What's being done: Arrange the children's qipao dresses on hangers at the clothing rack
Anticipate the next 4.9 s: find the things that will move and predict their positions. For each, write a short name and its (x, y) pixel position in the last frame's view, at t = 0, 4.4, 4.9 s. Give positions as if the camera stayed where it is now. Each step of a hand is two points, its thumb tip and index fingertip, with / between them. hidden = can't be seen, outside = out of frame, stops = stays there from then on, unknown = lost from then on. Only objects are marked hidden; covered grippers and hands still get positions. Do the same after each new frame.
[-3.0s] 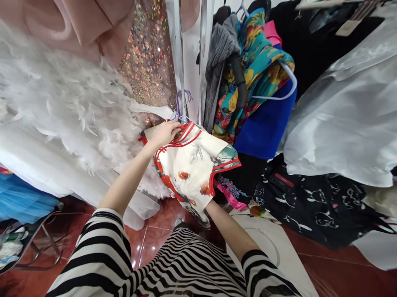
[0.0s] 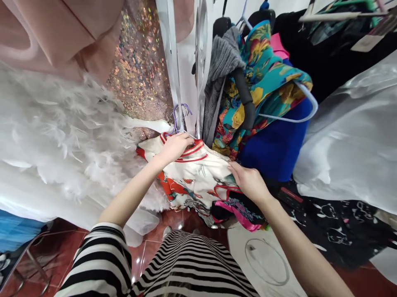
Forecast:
white floral qipao with red trim: (192, 175) (153, 156) (155, 165)
left hand: (189, 143)/(190, 147) (152, 121)/(150, 113) (150, 133)/(149, 124)

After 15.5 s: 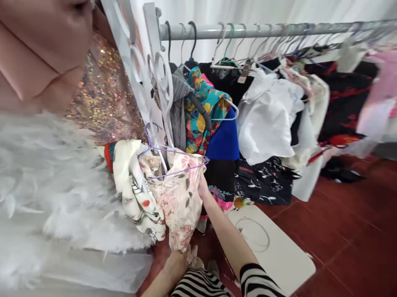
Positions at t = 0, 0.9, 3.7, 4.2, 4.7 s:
pale pink floral qipao: (179, 196) (195, 195) (152, 245) (137, 286) (135, 235)
left hand: (185, 266)/(192, 264) (176, 151)/(175, 158) (155, 265)/(151, 288) (119, 290)/(134, 290) (140, 263)/(113, 235)
right hand: (194, 166)/(183, 171) (218, 163)/(209, 168) (154, 281)/(144, 247) (136, 263)/(133, 249) (129, 216)/(128, 198)

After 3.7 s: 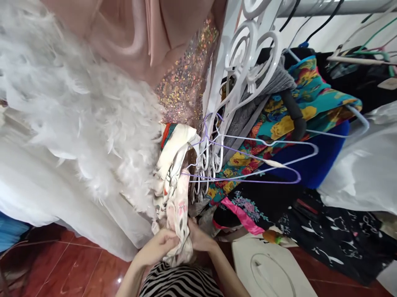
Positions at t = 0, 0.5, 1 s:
pale pink floral qipao: (179, 219) (157, 241) (174, 204)
left hand: (181, 237)/(171, 251) (147, 235)/(155, 242) (172, 228)/(156, 194)
right hand: (173, 246)/(169, 216) (161, 224)/(158, 212) (176, 187)/(174, 171)

